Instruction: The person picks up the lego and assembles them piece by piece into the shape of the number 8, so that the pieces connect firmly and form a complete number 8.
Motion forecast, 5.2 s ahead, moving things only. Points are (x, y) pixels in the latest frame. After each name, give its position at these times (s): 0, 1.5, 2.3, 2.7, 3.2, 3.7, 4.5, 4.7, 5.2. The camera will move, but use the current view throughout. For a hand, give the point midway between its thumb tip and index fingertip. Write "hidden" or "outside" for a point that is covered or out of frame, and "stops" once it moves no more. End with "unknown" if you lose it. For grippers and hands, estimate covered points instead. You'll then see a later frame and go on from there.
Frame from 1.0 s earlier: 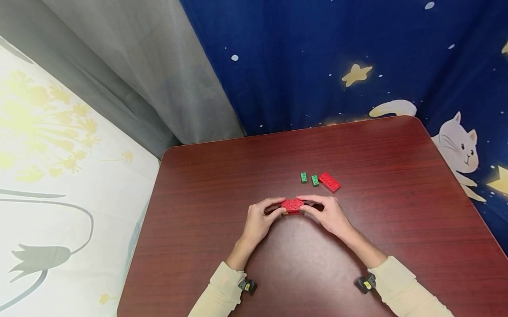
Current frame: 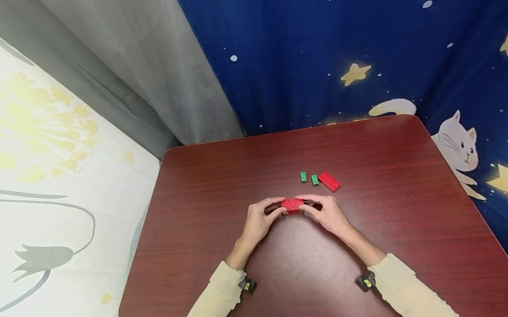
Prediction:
right hand: (294, 204) (294, 204) (293, 204) (293, 204) (293, 205) (309, 194) (317, 182) (316, 180) (312, 179)

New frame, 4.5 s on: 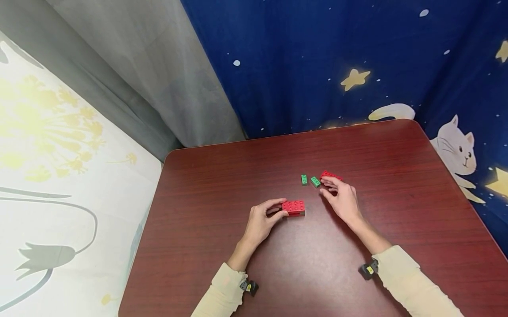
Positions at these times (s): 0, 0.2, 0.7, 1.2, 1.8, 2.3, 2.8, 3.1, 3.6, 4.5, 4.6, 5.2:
small green lego brick: (315, 181) (315, 181) (315, 181) (315, 182) (313, 187) (309, 191) (304, 198) (303, 201) stops
right hand: (317, 184) (316, 183) (312, 181) (311, 182) (309, 187) (303, 193) (298, 200) stops

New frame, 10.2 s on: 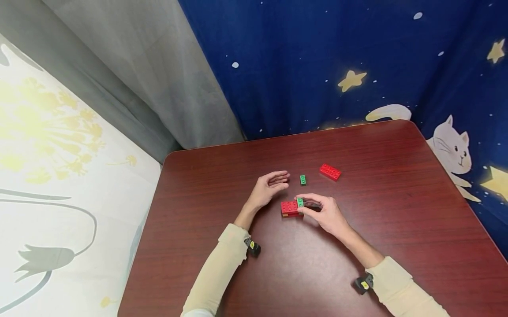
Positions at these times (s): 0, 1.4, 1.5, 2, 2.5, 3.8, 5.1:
small green lego brick: (302, 180) (303, 179) (302, 179) (302, 181) (299, 184) (282, 198) (284, 205)
left hand: (283, 179) (299, 178) (299, 178) (299, 180) (295, 183) (277, 197) (280, 206)

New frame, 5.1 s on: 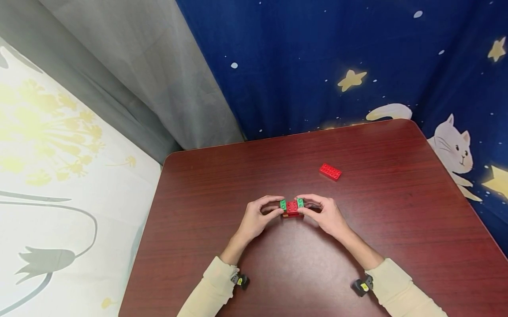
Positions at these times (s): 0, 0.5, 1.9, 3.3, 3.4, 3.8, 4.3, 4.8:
right hand: (293, 205) (293, 205) (293, 205) (293, 206) (294, 205) (294, 206) (297, 207) (325, 178)

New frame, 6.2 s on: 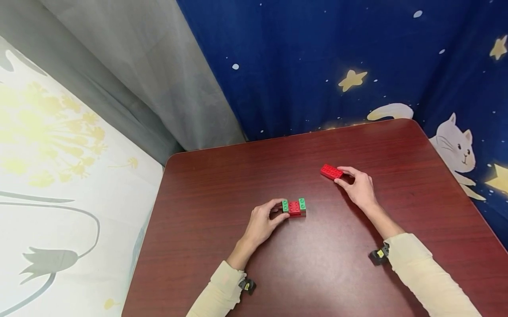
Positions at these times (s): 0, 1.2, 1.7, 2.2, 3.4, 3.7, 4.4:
red lego brick: (331, 173) (305, 191) (296, 199) (295, 201) stops
right hand: (333, 174) (308, 192) (300, 198) (297, 201) stops

